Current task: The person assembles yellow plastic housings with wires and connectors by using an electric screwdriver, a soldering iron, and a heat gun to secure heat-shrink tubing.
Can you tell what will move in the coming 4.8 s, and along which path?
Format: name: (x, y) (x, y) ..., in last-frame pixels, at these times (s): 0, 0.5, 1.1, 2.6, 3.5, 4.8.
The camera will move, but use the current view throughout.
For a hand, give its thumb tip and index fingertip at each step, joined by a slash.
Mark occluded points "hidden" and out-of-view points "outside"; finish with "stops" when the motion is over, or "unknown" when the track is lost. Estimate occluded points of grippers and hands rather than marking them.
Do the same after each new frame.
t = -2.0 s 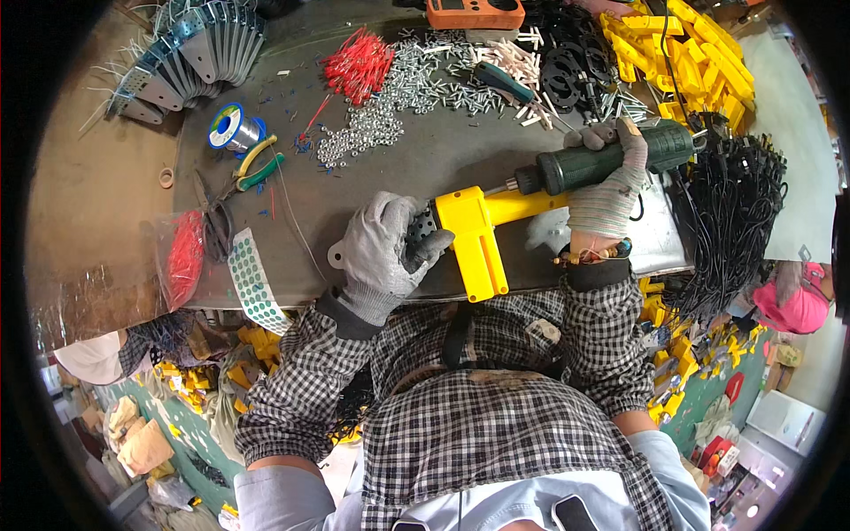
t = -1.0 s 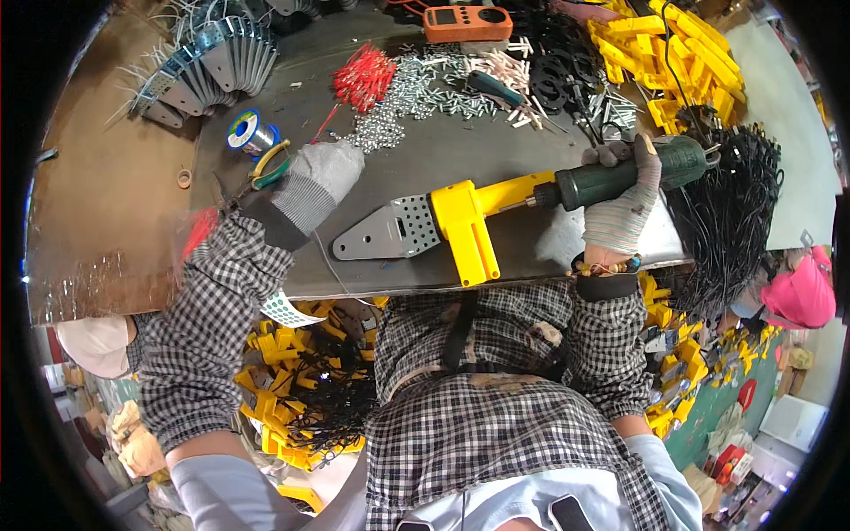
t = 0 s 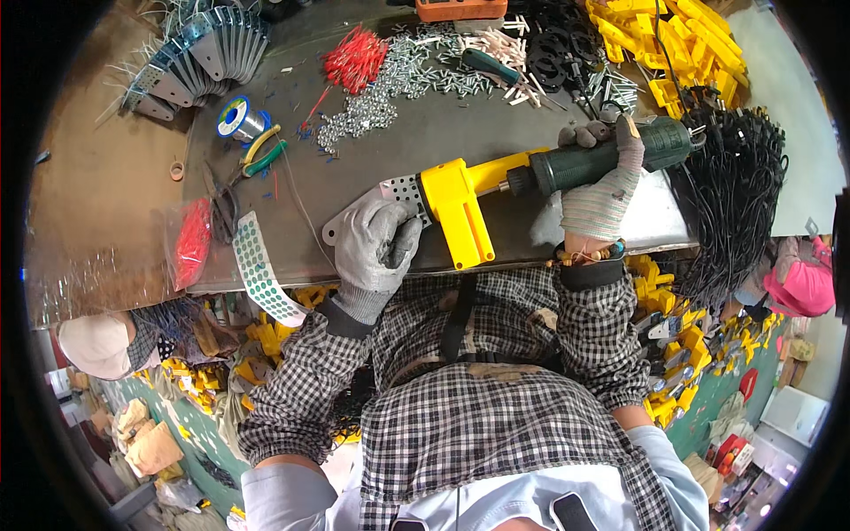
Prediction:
dark green electric screwdriver: (598, 159) (599, 162) (603, 166) hidden (658, 116) (658, 116)
assembled yellow welding tool with metal plate: (452, 194) (451, 195) (452, 196) (376, 150) (368, 128) (368, 128)
white sheet of green dot stickers: (260, 273) (260, 273) (260, 273) (260, 273) (283, 278) (268, 273)
left hand: (415, 222)/(404, 219) (415, 225)/(407, 216) (420, 232)/(412, 220) (347, 213)/(327, 197) (307, 337)/(312, 318) (303, 317)/(297, 313)
right hand: (630, 125)/(613, 121) (630, 130)/(613, 130) (635, 139)/(611, 133) outside (298, 293)/(279, 280) (307, 304)/(306, 290)

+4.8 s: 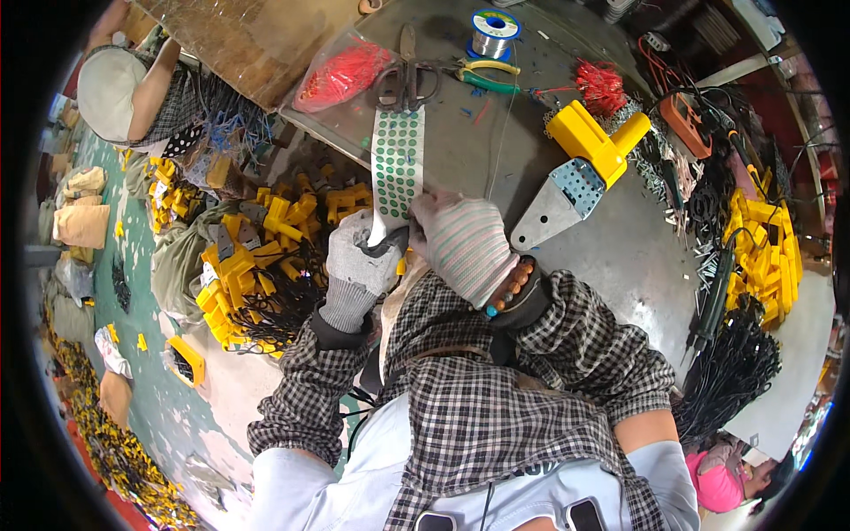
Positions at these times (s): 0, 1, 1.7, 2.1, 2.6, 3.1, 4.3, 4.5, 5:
assembled yellow welding tool with metal plate: (600, 155) (600, 155) (600, 155) (600, 155) (602, 163) (561, 126) hidden hidden hidden
white sheet of green dot stickers: (397, 169) (392, 173) (391, 170) (393, 170) (412, 157) stops
perforated metal heating plate with white wires: hidden hidden hidden hidden hidden hidden outside (649, 178) (606, 249)
black ring gasket: hidden hidden hidden hidden hidden hidden (663, 146) (660, 157) (677, 258)
left hand: (404, 236)/(394, 226) (394, 222)/(389, 212) (402, 216)/(394, 207) (392, 216)/(389, 201) (557, 244)/(562, 217) (625, 156)/(632, 124) outside (618, 147)/(612, 145) (617, 267)/(614, 259)
right hand: (420, 229)/(428, 215) (423, 215)/(413, 197) (422, 222)/(413, 202) (469, 174)/(465, 161) (628, 157)/(608, 137) (716, 121)/(722, 115) (629, 209)/(636, 191) (645, 179)/(650, 162) (675, 270)/(673, 267)

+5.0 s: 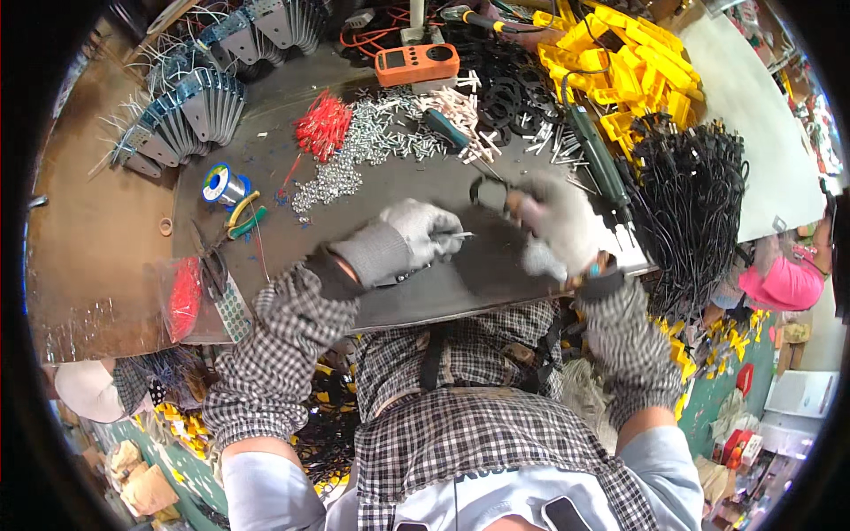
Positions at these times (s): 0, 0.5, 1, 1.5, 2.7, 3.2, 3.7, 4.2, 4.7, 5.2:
perforated metal heating plate with white wires: (418, 252) (442, 267) (448, 262) (450, 261) (439, 263) stops
black ring gasket: (489, 194) (465, 267) (464, 254) (468, 255) hidden hidden hidden hidden hidden hidden
yellow plastic housing: hidden hidden hidden hidden hidden hidden (628, 76) (694, 83) hidden hidden
yellow plastic housing: hidden hidden hidden hidden hidden hidden hidden hidden (676, 39) (655, 58)
left hand: (454, 248)/(450, 243) (470, 278)/(451, 220) (478, 272)/(462, 223) (480, 277)/(465, 225) (558, 78)/(549, 71) (650, 50)/(649, 24) (607, 102)/(625, 94) (676, 106)/(698, 69) (664, 46)/(672, 44) (614, 19)/(613, 15)
right hand: (510, 197)/(513, 193) (486, 264)/(484, 251) (593, 192)/(591, 183) (590, 147)/(595, 143) (539, 185)/(549, 176) (513, 176)/(522, 171) (504, 179)/(513, 171) (506, 180)/(514, 179) (510, 172)/(505, 162) (558, 136)/(560, 133)

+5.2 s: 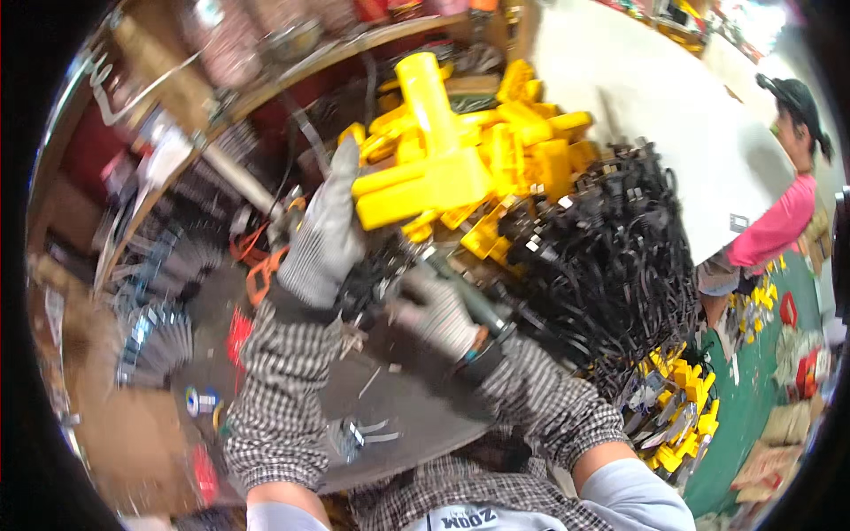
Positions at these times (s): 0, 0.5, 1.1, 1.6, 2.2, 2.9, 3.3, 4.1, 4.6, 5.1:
dark green electric screwdriver: (471, 299) (471, 299) (471, 299) (471, 299) (471, 299) (471, 299) (471, 299) (439, 272) (433, 370) (434, 369)
perforated metal heating plate with white wires: (345, 439) (345, 439) (345, 439) (345, 439) (345, 439) (355, 439) (355, 439) (313, 454) stops
yellow plastic housing: (438, 162) (340, 342) (351, 372) (329, 369) (350, 410) (393, 394) (389, 398) (392, 413) stops
left hand: (355, 172)/(369, 149) (343, 397)/(325, 376) (324, 433)/(307, 404) (324, 424)/(295, 398) (304, 443)/(300, 383) (383, 449)/(346, 411) (382, 451)/(345, 413) (388, 440)/(366, 406) stops
right hand: (392, 305)/(395, 299) (367, 343)/(369, 342) (340, 399)/(335, 388) (316, 402)/(315, 386) (331, 411)/(307, 413) (408, 423)/(386, 402) (400, 426)/(382, 406) (457, 294)/(470, 263) (442, 334)/(432, 322) (445, 329)/(438, 332)

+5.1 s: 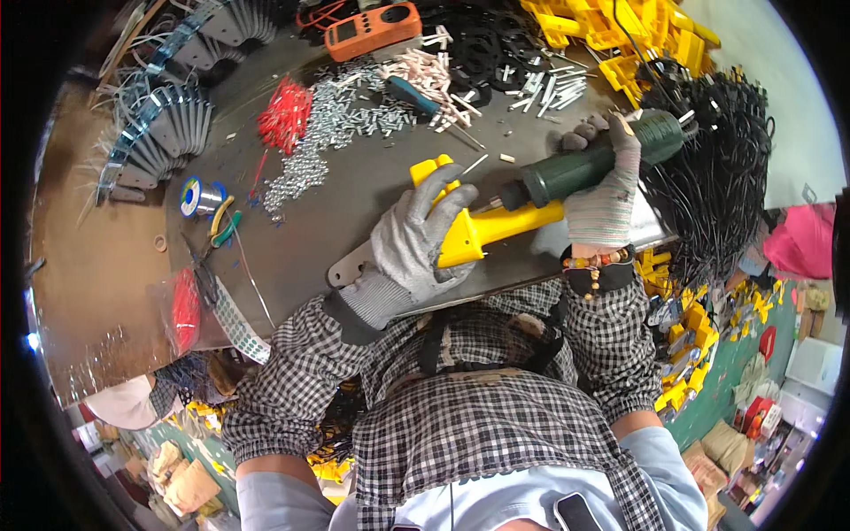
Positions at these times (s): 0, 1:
perforated metal heating plate with white wires: (353, 265) (387, 255)
left hand: (469, 255)/(467, 187) (335, 183)/(335, 176)

